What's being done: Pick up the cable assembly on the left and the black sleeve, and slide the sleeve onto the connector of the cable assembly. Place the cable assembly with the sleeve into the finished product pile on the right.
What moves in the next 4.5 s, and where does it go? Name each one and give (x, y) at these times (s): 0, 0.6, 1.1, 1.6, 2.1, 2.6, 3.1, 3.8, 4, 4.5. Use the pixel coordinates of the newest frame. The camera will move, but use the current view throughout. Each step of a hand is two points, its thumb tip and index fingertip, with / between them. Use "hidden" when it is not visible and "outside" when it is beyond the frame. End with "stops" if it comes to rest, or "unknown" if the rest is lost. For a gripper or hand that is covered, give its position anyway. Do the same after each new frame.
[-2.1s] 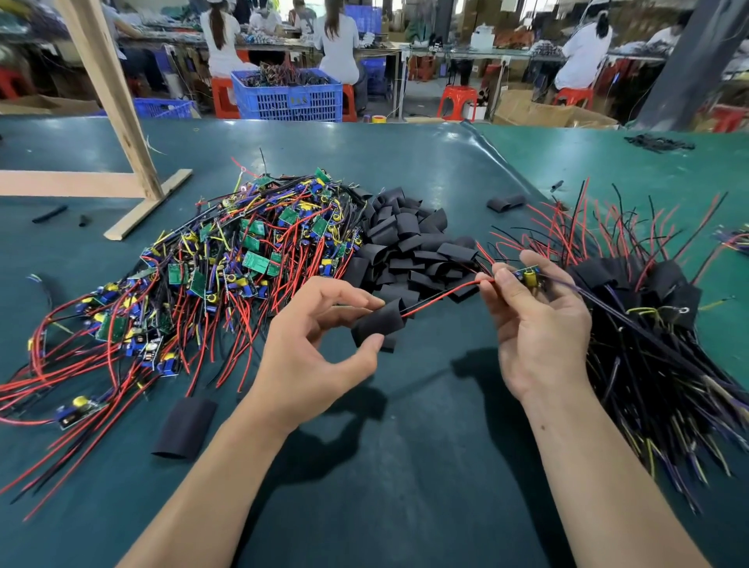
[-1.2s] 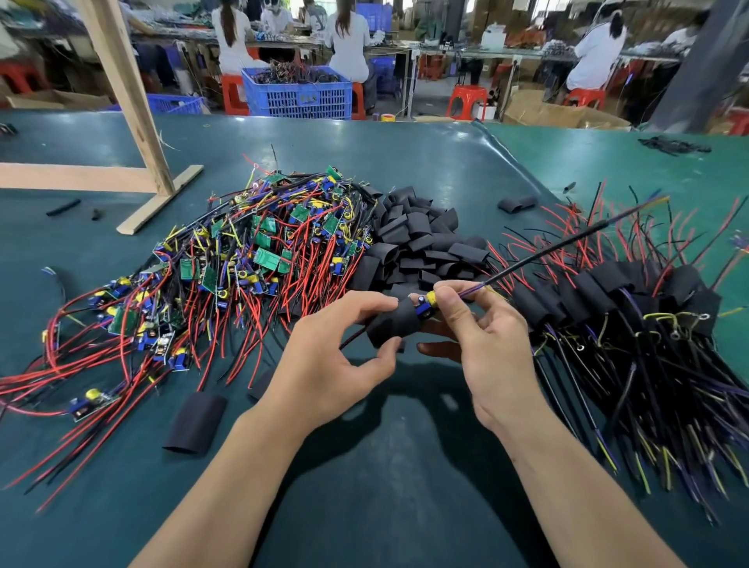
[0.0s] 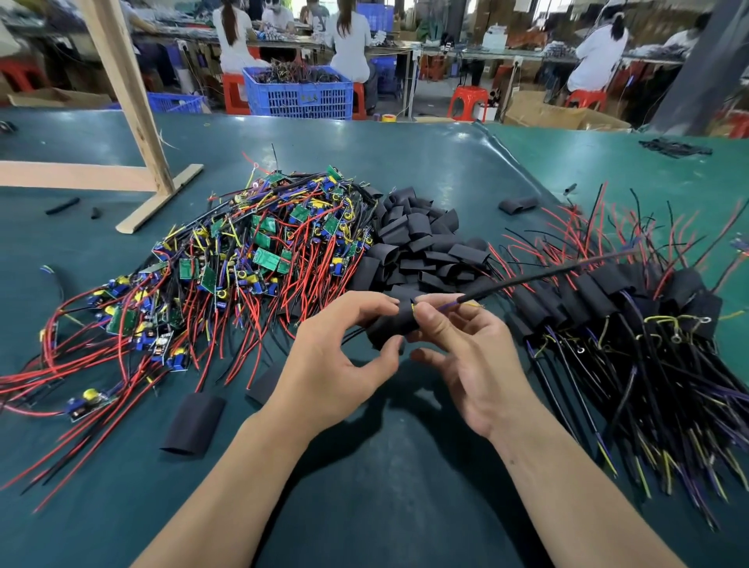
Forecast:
cable assembly with circuit board: (412, 312) (399, 310) (405, 314) (415, 303) (416, 307) (498, 265) (558, 312) stops
black sleeve: (392, 324) (382, 317) (388, 322) (404, 304) (401, 305) (491, 261) (553, 303) stops
left hand: (397, 339)/(394, 307) (391, 333)/(388, 297) (395, 335)/(392, 293) (388, 326)/(381, 295) (376, 313)/(380, 286) (342, 290)/(346, 265) (348, 305)/(349, 288) (307, 313)/(309, 310) (314, 299)/(300, 295) (286, 290)/(285, 304)
right hand: (419, 310)/(415, 303) (404, 320)/(382, 313) (412, 306)/(409, 320) (425, 300)/(427, 301) (420, 317)/(409, 308) (503, 270)/(480, 290) (511, 288)/(500, 282) (450, 297)/(440, 299) (448, 298)/(438, 301) (445, 301)/(432, 304)

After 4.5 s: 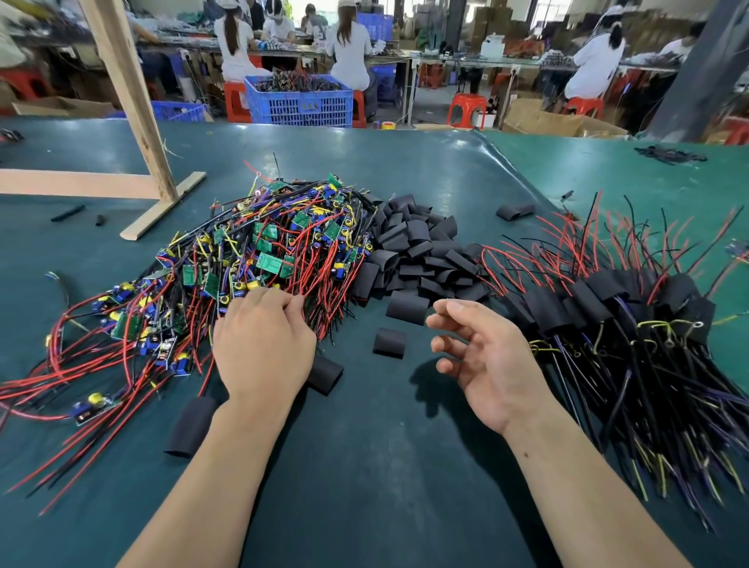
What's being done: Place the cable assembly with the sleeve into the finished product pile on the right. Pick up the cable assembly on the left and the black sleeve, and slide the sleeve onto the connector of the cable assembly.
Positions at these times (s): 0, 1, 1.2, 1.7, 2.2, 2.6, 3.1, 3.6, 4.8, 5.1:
cable assembly with circuit board: hidden (228, 300) (236, 299) (254, 265) (418, 327) (462, 289) (462, 299) (465, 300) (496, 306) (488, 310)
black sleeve: (324, 374) (324, 374) (324, 374) (324, 374) hidden hidden hidden (326, 376) (341, 319) (362, 336)
left hand: (288, 296)/(287, 310) (245, 309)/(225, 295) (233, 316)/(231, 296) (259, 267)/(252, 244) (404, 321)/(427, 328) (394, 309)/(384, 323) (369, 340)/(367, 327) (331, 387)/(339, 356) (350, 329)/(355, 295) (369, 351)/(375, 312)
right hand: (444, 307)/(432, 309) (440, 310)/(429, 309) (440, 311)/(430, 311) (433, 313)/(422, 310) (433, 304)/(409, 302) (484, 285)/(467, 284) (465, 298)/(472, 284) (461, 304)/(470, 277) (475, 311)/(488, 296) (459, 319)/(468, 303)

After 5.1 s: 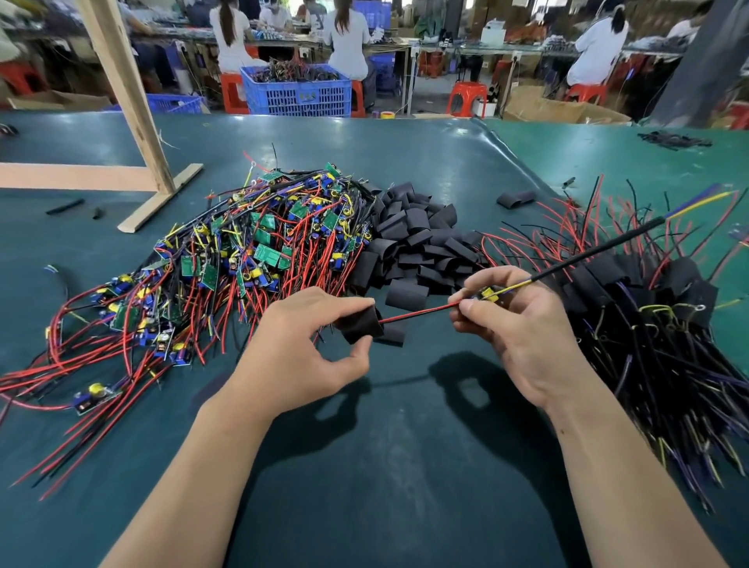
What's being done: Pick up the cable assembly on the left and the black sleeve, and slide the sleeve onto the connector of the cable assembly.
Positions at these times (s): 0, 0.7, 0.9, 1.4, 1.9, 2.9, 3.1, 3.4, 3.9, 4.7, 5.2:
cable assembly with circuit board: (487, 296) (419, 314) (409, 318) (415, 310) (410, 314) (404, 314) (402, 311) (404, 308) (409, 309) (417, 308) (416, 315)
black sleeve: (359, 323) (386, 335) (378, 330) (386, 324) (383, 325) (386, 323) (386, 320) (388, 322) (392, 323) (402, 320) (403, 329)
left hand: (367, 339)/(373, 300) (392, 352)/(401, 310) (380, 341)/(396, 296) (399, 338)/(396, 291) (398, 333)/(398, 297) (395, 335)/(396, 294) (399, 332)/(399, 289) (404, 336)/(400, 287) (408, 334)/(402, 289) (388, 334)/(393, 295) (399, 337)/(402, 304)
right hand: (458, 306)/(467, 290) (411, 319)/(402, 304) (409, 326)/(399, 300) (420, 320)/(418, 300) (415, 323)/(415, 303) (405, 327)/(405, 306) (410, 317)/(408, 302) (415, 312)/(418, 303) (414, 307)/(422, 306) (428, 306)/(432, 305) (427, 313)/(429, 310)

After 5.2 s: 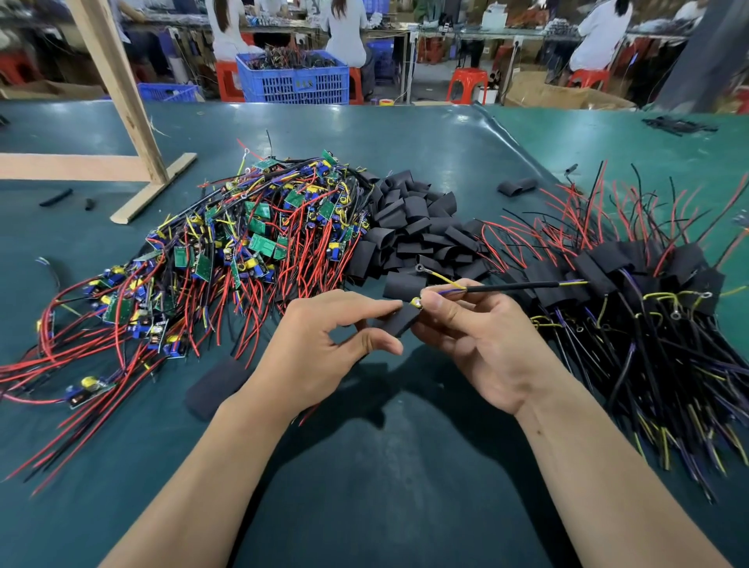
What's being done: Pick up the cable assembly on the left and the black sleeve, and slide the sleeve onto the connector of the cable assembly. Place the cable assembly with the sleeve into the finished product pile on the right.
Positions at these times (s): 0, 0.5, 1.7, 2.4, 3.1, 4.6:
cable assembly with circuit board: (414, 305) (414, 306) (404, 296) (401, 297) (401, 313) (595, 281)
black sleeve: (400, 319) (399, 320) (388, 303) (388, 300) (388, 314) (593, 274)
left hand: (396, 327)/(400, 294) (403, 340)/(401, 289) (396, 327)/(395, 277) (387, 319)/(384, 280) (383, 309)/(391, 314) (365, 312)/(367, 307)
right hand: (425, 303)/(427, 300) (423, 304)/(418, 301) (425, 285)/(408, 290) (427, 283)/(412, 280) (410, 320)/(404, 311) (489, 288)/(482, 276)

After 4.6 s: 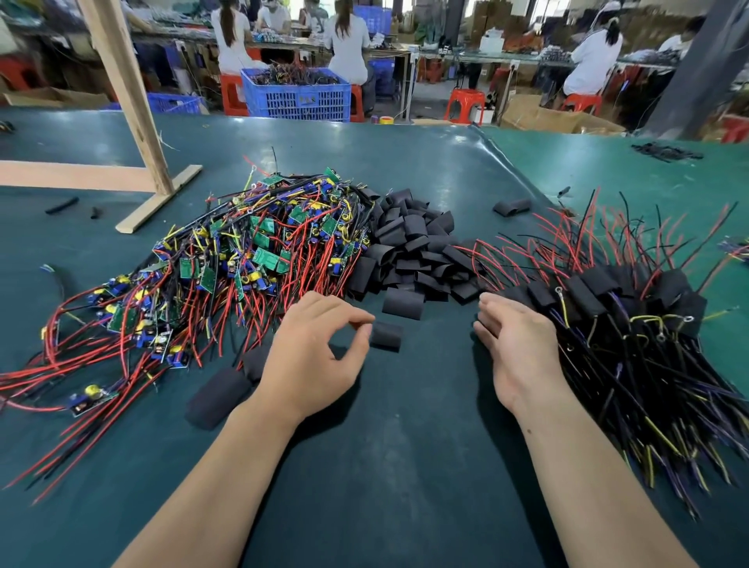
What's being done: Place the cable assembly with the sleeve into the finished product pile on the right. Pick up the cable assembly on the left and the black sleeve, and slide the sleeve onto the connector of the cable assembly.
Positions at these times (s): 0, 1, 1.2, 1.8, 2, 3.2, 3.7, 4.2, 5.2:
cable assembly with circuit board: hidden hidden hidden (247, 280) (243, 271) (505, 274) (503, 274) (508, 284) (544, 285)
small black sleeve: (385, 336) (385, 336) (385, 336) (385, 336) (385, 336) (385, 336) (388, 340) (382, 353) hidden
left hand: (365, 327)/(367, 323) (303, 298)/(291, 305) (303, 296)/(294, 307) (256, 288)/(236, 281) (253, 280)/(239, 263) (412, 372)/(389, 357) (389, 351)/(393, 320) (391, 360)/(389, 328) (405, 317)/(413, 304)
right hand: (485, 307)/(478, 295) (438, 316)/(422, 318) (437, 316)/(422, 318) (432, 321)/(418, 323) (432, 320)/(418, 323) (530, 262)/(516, 253) (498, 271)/(500, 264) (481, 276)/(498, 273) (507, 276)/(519, 274)

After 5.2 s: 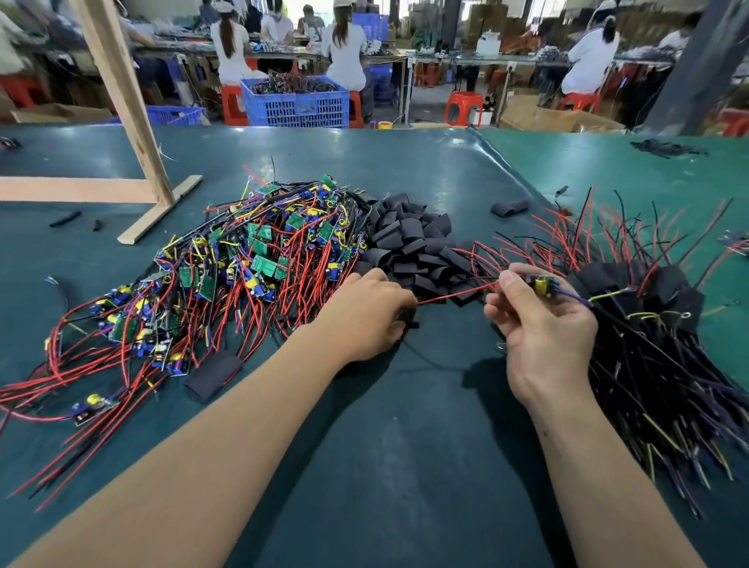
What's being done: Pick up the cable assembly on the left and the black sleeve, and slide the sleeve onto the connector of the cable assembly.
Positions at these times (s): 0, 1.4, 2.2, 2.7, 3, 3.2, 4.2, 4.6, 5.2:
cable assembly with circuit board: (538, 285) (511, 306) (457, 308) (422, 331) (423, 327) (415, 325) (397, 323) (404, 314) (436, 288)
black sleeve: (405, 312) (368, 338) (378, 337) (387, 340) (394, 344) (390, 339) (383, 327) (395, 315) (429, 287)
left hand: (403, 320)/(411, 307) (372, 353)/(369, 319) (385, 353)/(381, 313) (393, 356)/(389, 318) (400, 360)/(393, 323) (395, 353)/(390, 321) (382, 343)/(382, 304) (378, 338)/(369, 303) (348, 309)/(341, 282)
right hand: (502, 276)/(512, 274) (465, 300)/(485, 293) (421, 304)/(421, 308) (420, 301)/(422, 311) (424, 297)/(431, 312) (421, 293)/(414, 312) (407, 310)/(400, 319) (420, 301)/(418, 302) (427, 299)/(419, 319)

